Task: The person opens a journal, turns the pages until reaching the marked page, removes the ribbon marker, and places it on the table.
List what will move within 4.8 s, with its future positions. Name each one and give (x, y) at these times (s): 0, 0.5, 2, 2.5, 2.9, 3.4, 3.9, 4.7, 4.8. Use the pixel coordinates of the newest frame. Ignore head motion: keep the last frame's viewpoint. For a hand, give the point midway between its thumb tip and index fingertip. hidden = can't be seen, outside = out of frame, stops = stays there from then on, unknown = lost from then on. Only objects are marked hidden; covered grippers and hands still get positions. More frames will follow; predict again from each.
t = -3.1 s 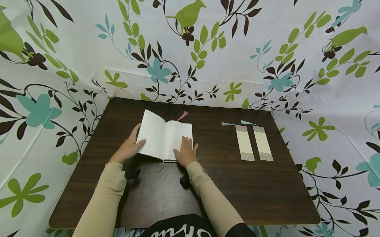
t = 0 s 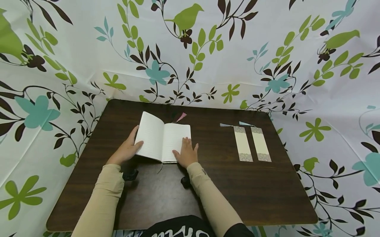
right hand: (176, 145) (176, 145) (182, 133) (160, 144) (154, 152) (167, 152) (180, 148) (174, 145) (173, 145)

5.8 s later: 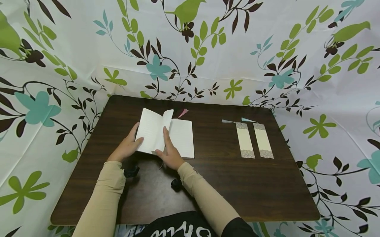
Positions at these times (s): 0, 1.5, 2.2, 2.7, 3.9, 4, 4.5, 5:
right hand: (157, 140) (173, 140) unknown

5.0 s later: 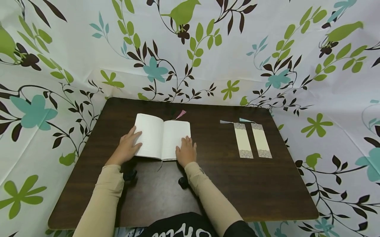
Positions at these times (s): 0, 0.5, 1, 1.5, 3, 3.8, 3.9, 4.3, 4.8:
right hand: (177, 143) (174, 143) (172, 143) (167, 141) (165, 145) (173, 142) (173, 142) (176, 144) (176, 145)

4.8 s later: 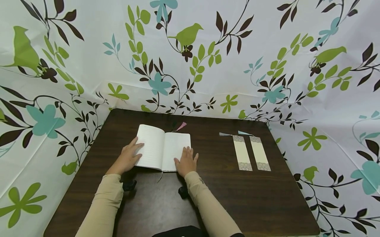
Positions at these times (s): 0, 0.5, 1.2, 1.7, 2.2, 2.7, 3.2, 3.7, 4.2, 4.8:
pale green bookmark with dark green tassel: hidden hidden (171, 149) (171, 149) (170, 151) (169, 152) (177, 152) (211, 153) (223, 153) (223, 152)
right hand: (177, 154) (170, 151) (150, 155) (149, 157) (169, 151) (168, 153) (175, 154) (211, 155) (223, 155) (217, 152)

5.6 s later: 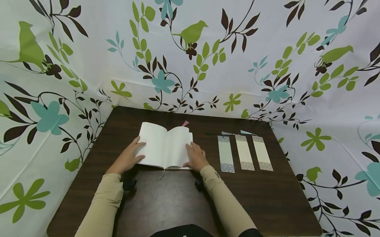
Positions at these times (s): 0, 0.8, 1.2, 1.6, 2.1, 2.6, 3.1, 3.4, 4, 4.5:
cream bookmark with pink tassel: hidden (174, 146) (174, 146) (174, 146) (173, 149) (173, 149) (193, 149) (202, 151) stops
left hand: (141, 152) (141, 151) (140, 144) (141, 150) (142, 151) unknown
right hand: (182, 156) (174, 148) (157, 160) (161, 155) (174, 149) (171, 150) (192, 150) (201, 152) (194, 152) (184, 152)

